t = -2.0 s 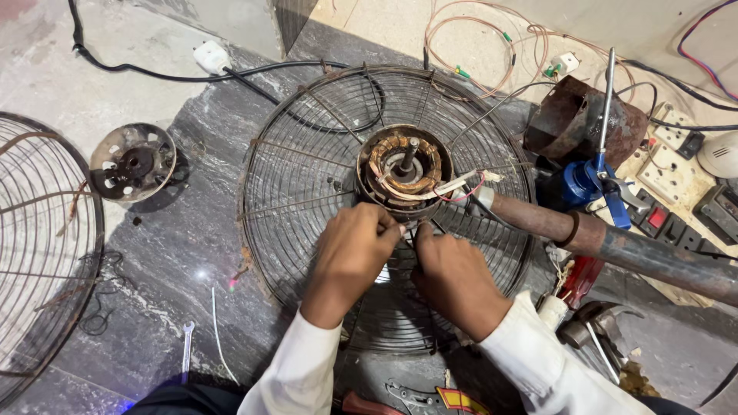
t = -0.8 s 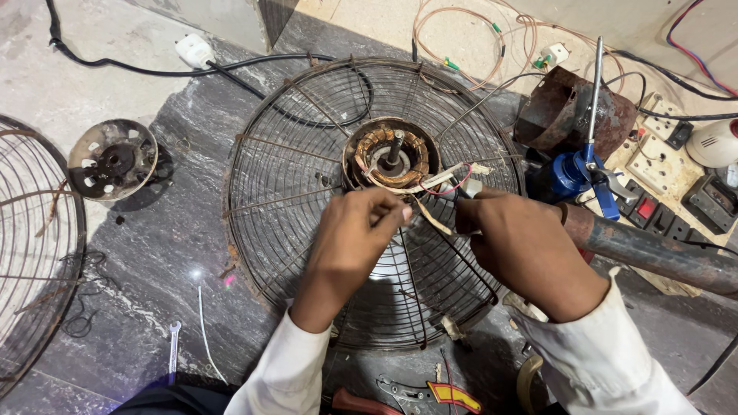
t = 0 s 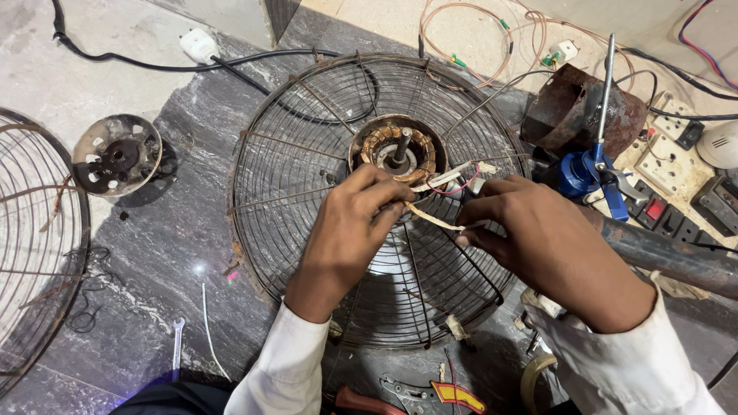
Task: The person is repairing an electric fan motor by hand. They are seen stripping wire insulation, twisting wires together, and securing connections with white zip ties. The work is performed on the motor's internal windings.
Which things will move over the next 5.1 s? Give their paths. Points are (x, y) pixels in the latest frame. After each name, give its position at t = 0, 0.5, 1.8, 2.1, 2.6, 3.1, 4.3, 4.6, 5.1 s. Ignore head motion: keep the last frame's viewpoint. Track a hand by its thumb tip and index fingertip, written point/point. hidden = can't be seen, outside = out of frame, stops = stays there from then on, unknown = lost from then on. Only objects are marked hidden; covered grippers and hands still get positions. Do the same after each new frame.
cream-sleeved motor lead wires: (430, 217) (417, 210) (403, 192) (403, 191) (405, 193) (406, 191) (409, 187) stops
left hand: (403, 203)/(405, 195) (384, 195)/(382, 186) (364, 168)/(369, 166) (376, 173)/(373, 172) (375, 169)/(367, 163) (372, 168)/(368, 160) (372, 169)/(368, 166) (393, 193)/(370, 171) (394, 192)/(370, 169)
right hand: (456, 242)/(459, 218) (469, 228)/(442, 210) (455, 215)/(435, 192) (459, 215)/(433, 193) (459, 205)/(453, 180) (452, 194)/(453, 174) (456, 183)/(459, 169) stops

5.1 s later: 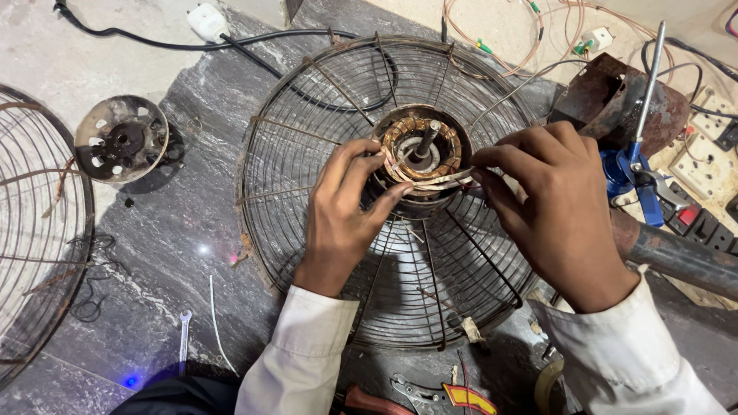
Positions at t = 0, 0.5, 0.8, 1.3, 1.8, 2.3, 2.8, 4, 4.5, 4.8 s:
cream-sleeved motor lead wires: (429, 183) (433, 183) (433, 183) (431, 181) (445, 192) (441, 201) (439, 197) (432, 174) (436, 185) (430, 186)
white zip tie: hidden hidden hidden hidden hidden hidden hidden hidden (621, 367) (568, 266)
left hand: (407, 185)/(383, 159) (411, 187)/(381, 157) (408, 183)/(387, 159) (404, 185)/(390, 160) (408, 194)/(386, 171) (404, 198)/(383, 162) (402, 189)/(388, 160) (391, 180)/(389, 157) (395, 190)/(393, 159) (391, 191)/(376, 156)
right hand: (479, 180)/(479, 161) (485, 178)/(484, 159) (485, 166)/(485, 151) (488, 166)/(496, 122) (411, 372)/(409, 365) (308, 396)/(296, 377) (369, 413)/(350, 391) (577, 404)/(588, 394) (626, 371)/(622, 361) (578, 276)/(572, 268)

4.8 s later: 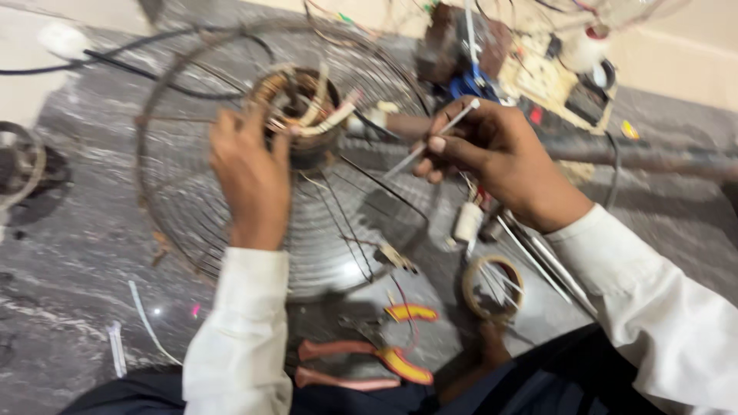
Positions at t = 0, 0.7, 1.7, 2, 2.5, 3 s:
white zip tie: (431, 138) (300, 61) (309, 76) (312, 76) (307, 72) (313, 89)
left hand: (287, 138)/(261, 107) (292, 130)/(246, 112) (297, 134)/(280, 138) (295, 135)/(283, 134) stops
right hand: (440, 143)/(435, 140) (303, 60)/(304, 61) (316, 73)/(320, 70) (314, 74)/(318, 71) (309, 72)/(305, 75) (314, 87)/(313, 90)

